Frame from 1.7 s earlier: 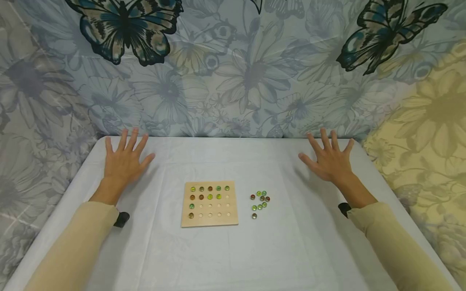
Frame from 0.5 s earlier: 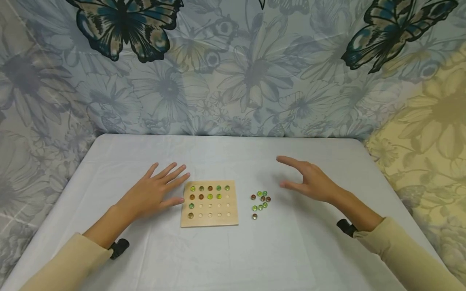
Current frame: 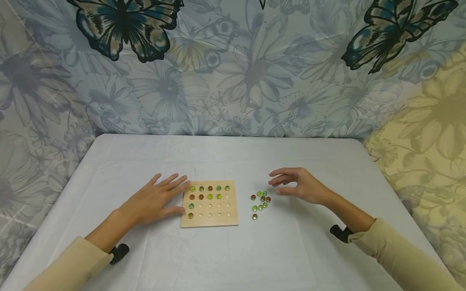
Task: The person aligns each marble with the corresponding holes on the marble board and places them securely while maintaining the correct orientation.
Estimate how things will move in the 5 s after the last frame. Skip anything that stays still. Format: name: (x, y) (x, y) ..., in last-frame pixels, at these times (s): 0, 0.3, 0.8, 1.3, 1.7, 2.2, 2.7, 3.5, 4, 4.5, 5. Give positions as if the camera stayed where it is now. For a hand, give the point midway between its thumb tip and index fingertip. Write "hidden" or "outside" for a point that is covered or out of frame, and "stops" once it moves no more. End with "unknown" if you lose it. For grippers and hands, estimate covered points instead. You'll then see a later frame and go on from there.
brown glass marble: (268, 199) (268, 199) (268, 199) (268, 199) (267, 199) (266, 199) (255, 194) (235, 191) (228, 195) stops
right hand: (279, 185) (275, 193) (274, 197) (273, 198) (272, 199) (271, 199) (259, 194) (238, 190) (232, 195) (231, 194) (253, 186)

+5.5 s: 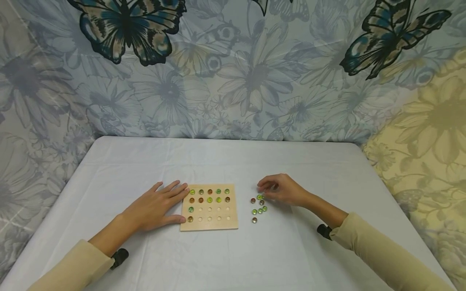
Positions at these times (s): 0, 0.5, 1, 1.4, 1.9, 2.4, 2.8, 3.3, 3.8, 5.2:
teal-green glass marble: (264, 196) (263, 196) (261, 193) (247, 193) (234, 200) (228, 206) stops
right hand: (267, 193) (268, 195) (265, 192) (250, 191) (237, 198) (232, 207) (231, 208) (245, 197) (260, 195) (263, 195)

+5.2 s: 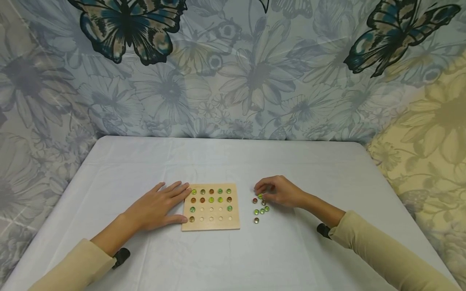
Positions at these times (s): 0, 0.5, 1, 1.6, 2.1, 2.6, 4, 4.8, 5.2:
yellow-green glass marble: (260, 196) (257, 194) (246, 196) (232, 209) (230, 215) stops
brown glass marble: (264, 203) (264, 203) hidden hidden hidden hidden (264, 202) (261, 200) (256, 196)
right hand: (265, 195) (261, 193) (249, 196) (236, 209) (234, 217) (237, 211) (268, 201) (265, 200) (260, 197)

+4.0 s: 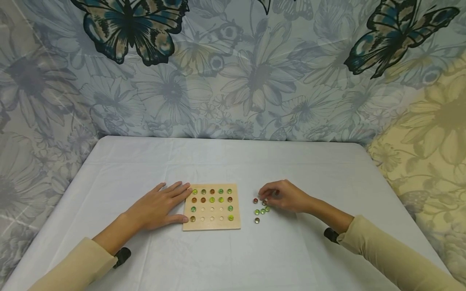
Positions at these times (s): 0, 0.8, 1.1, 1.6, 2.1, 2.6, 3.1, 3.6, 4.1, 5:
brown glass marble: (264, 202) (262, 200) (257, 197) (247, 199) (228, 208) (221, 216) stops
right hand: (269, 201) (266, 200) (261, 197) (251, 198) (233, 209) (225, 216) (228, 211) (249, 199) (266, 204) (271, 210)

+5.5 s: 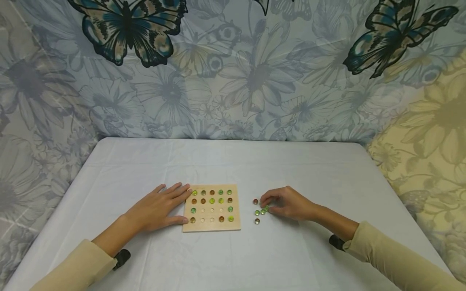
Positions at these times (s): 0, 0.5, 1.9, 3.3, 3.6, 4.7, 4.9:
green glass marble: (266, 209) (259, 205) (221, 209) stops
reddish-brown glass marble: (256, 201) (256, 201) (256, 201) (256, 201) (255, 201) (242, 198) (237, 199)
right hand: (270, 208) (263, 204) (224, 209) (259, 198) (260, 201) (246, 198) (241, 199)

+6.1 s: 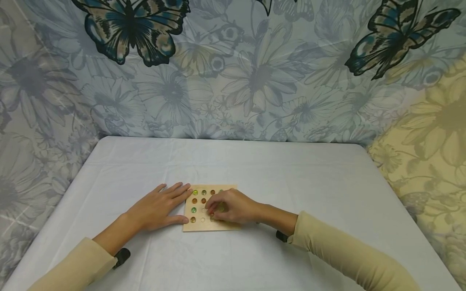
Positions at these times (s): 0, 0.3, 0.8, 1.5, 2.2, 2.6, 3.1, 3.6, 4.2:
light green glass marble: (263, 213) (263, 213) (263, 213) (263, 213) (263, 213) (263, 213) (261, 211) (258, 205) (243, 204)
right hand: (215, 215) (215, 217) (227, 205) (256, 203) (266, 212) (267, 213) (266, 210) (262, 205) (247, 204)

